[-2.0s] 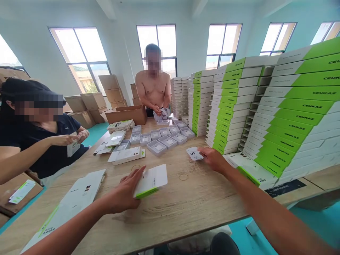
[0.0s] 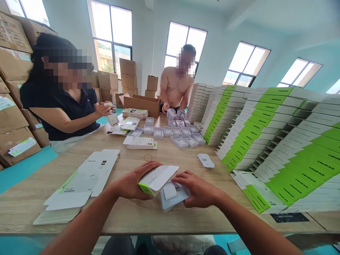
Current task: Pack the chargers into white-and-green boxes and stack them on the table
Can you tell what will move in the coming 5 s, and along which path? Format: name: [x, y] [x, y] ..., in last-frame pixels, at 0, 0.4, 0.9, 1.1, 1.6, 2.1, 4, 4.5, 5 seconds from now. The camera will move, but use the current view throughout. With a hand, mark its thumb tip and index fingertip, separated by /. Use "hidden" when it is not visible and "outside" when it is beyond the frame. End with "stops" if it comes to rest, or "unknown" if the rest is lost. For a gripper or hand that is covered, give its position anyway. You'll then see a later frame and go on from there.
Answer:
white-and-green charger box: [157, 180] [169, 189] [181, 201] [179, 205] [179, 212] [179, 213] [262, 188] stops
white-and-green charger box: [142, 143] [142, 143] [142, 143] [142, 143] [142, 143] [142, 143] [149, 143] [153, 148] [158, 154]
plastic tray with charger: [174, 193] [198, 199] [191, 185] hidden hidden hidden hidden hidden hidden
left hand: [151, 199]/[162, 165] [161, 206]/[174, 176] [184, 217]/[180, 184] [177, 214]/[175, 188] [169, 220]/[175, 215] [183, 213]/[185, 204] [148, 148]/[151, 136] unknown
right hand: [188, 205]/[170, 184] [203, 214]/[195, 178] [202, 210]/[207, 180] [199, 215]/[197, 200] [203, 222]/[207, 219] [199, 211]/[198, 212] unknown

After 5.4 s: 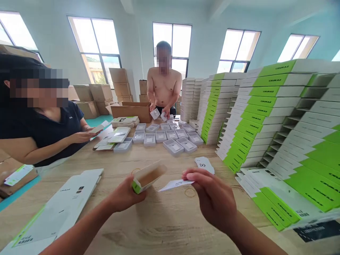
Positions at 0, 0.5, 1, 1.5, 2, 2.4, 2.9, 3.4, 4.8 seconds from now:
white-and-green charger box: [149, 177] [147, 182] [135, 171] [142, 180] [157, 192] [171, 227] [171, 251] outside outside
plastic tray with charger: [173, 147] [173, 147] [171, 176] [172, 190] [174, 197] [173, 204] [172, 206] [172, 229] hidden
left hand: [145, 193]/[151, 179] [140, 197]/[150, 171] [132, 185]/[135, 167] [131, 196]/[140, 167] [143, 205]/[154, 178] outside/[159, 214] outside/[154, 226] outside/[155, 251] outside
right hand: [194, 179]/[186, 175] [173, 156]/[170, 150] [170, 184]/[158, 164] [177, 206]/[162, 181] [166, 226]/[170, 181] outside/[195, 204] outside/[185, 235] outside outside

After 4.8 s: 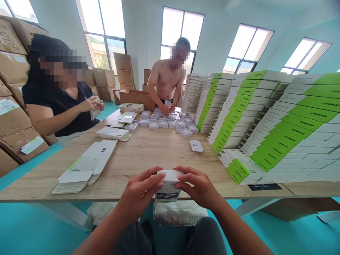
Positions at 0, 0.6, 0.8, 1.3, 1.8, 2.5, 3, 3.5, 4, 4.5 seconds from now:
white-and-green charger box: [168, 186] [184, 189] [181, 185] [209, 162] [240, 160] [244, 158] stops
white-and-green charger box: [89, 160] [89, 160] [89, 160] [89, 160] [89, 160] [89, 157] [145, 186] [166, 187] [169, 188] [180, 168]
left hand: [159, 181]/[167, 174] [170, 190]/[179, 182] [183, 196]/[164, 169] [186, 196]/[179, 172] [142, 194]/[142, 184] [79, 155]/[80, 151] [139, 208]/[146, 166] [163, 175]/[164, 175] unknown
right hand: [177, 184]/[176, 182] [194, 218]/[200, 184] [183, 212]/[205, 191] [214, 186]/[227, 171] [247, 164]/[249, 160] [165, 183]/[163, 178] [163, 179]/[156, 184] [180, 179]/[172, 190] [183, 176]/[170, 177] [202, 164]/[177, 164]

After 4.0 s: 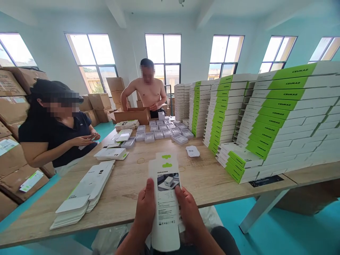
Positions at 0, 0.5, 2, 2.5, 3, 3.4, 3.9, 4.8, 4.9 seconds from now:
white-and-green charger box: [166, 200] [178, 173] [165, 223] [164, 225] [167, 234] [147, 225] [147, 206] [141, 204] [140, 200]
right hand: [177, 186]/[167, 189] [190, 170]/[170, 175] [170, 191]/[185, 209] [169, 201]/[178, 212] [182, 198]/[183, 211] [183, 209]/[178, 198] [177, 190]/[180, 198] [175, 198]/[173, 191] [175, 197]/[171, 186]

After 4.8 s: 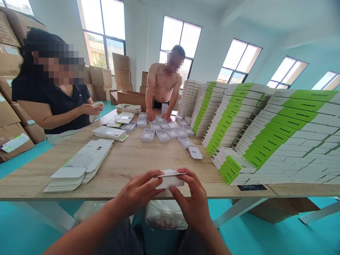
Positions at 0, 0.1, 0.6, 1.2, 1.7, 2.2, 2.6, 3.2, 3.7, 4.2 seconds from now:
white-and-green charger box: [169, 180] [168, 177] [168, 164] [163, 154] [158, 147] [160, 149] [156, 144] [150, 140] [142, 153] [161, 166]
plastic tray with charger: [185, 142] [185, 142] [185, 142] [185, 142] [185, 142] [185, 142] [184, 141] [172, 168] [160, 177] [174, 177]
small white paper card: [195, 152] [195, 152] [195, 152] [196, 150] [195, 151] [167, 152] hidden hidden hidden hidden
left hand: [159, 188]/[163, 182] [158, 184]/[161, 175] [158, 169]/[157, 156] [159, 156]/[163, 149] [157, 149]/[156, 144] [156, 151]/[156, 143] [152, 148]/[153, 141] [149, 144]/[146, 136] [137, 158]/[140, 146] [150, 170]/[159, 160]
right hand: [176, 185]/[176, 179] [176, 184]/[175, 173] [178, 171]/[175, 159] [188, 156]/[189, 155] [197, 147]/[197, 151] [171, 147]/[170, 155] [184, 144]/[188, 135] [175, 172]/[177, 165] [169, 187]/[157, 167] [170, 179]/[176, 157]

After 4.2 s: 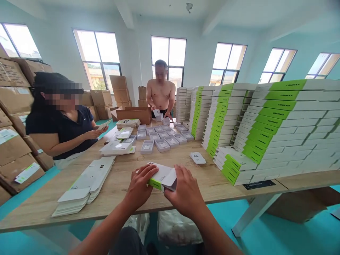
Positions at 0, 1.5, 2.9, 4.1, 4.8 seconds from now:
white-and-green charger box: [161, 176] [155, 189] [158, 188] [227, 153] [223, 150]
white-and-green charger box: [88, 178] [88, 178] [88, 178] hidden [123, 189]
left hand: [150, 182]/[158, 170] [153, 189]/[157, 188] [156, 187]/[159, 183] [166, 219]/[173, 205] [99, 182]/[103, 179]
right hand: [169, 188]/[173, 164] [178, 190]/[174, 187] [173, 190]/[168, 186] [234, 161]/[239, 155] [153, 181]/[152, 176]

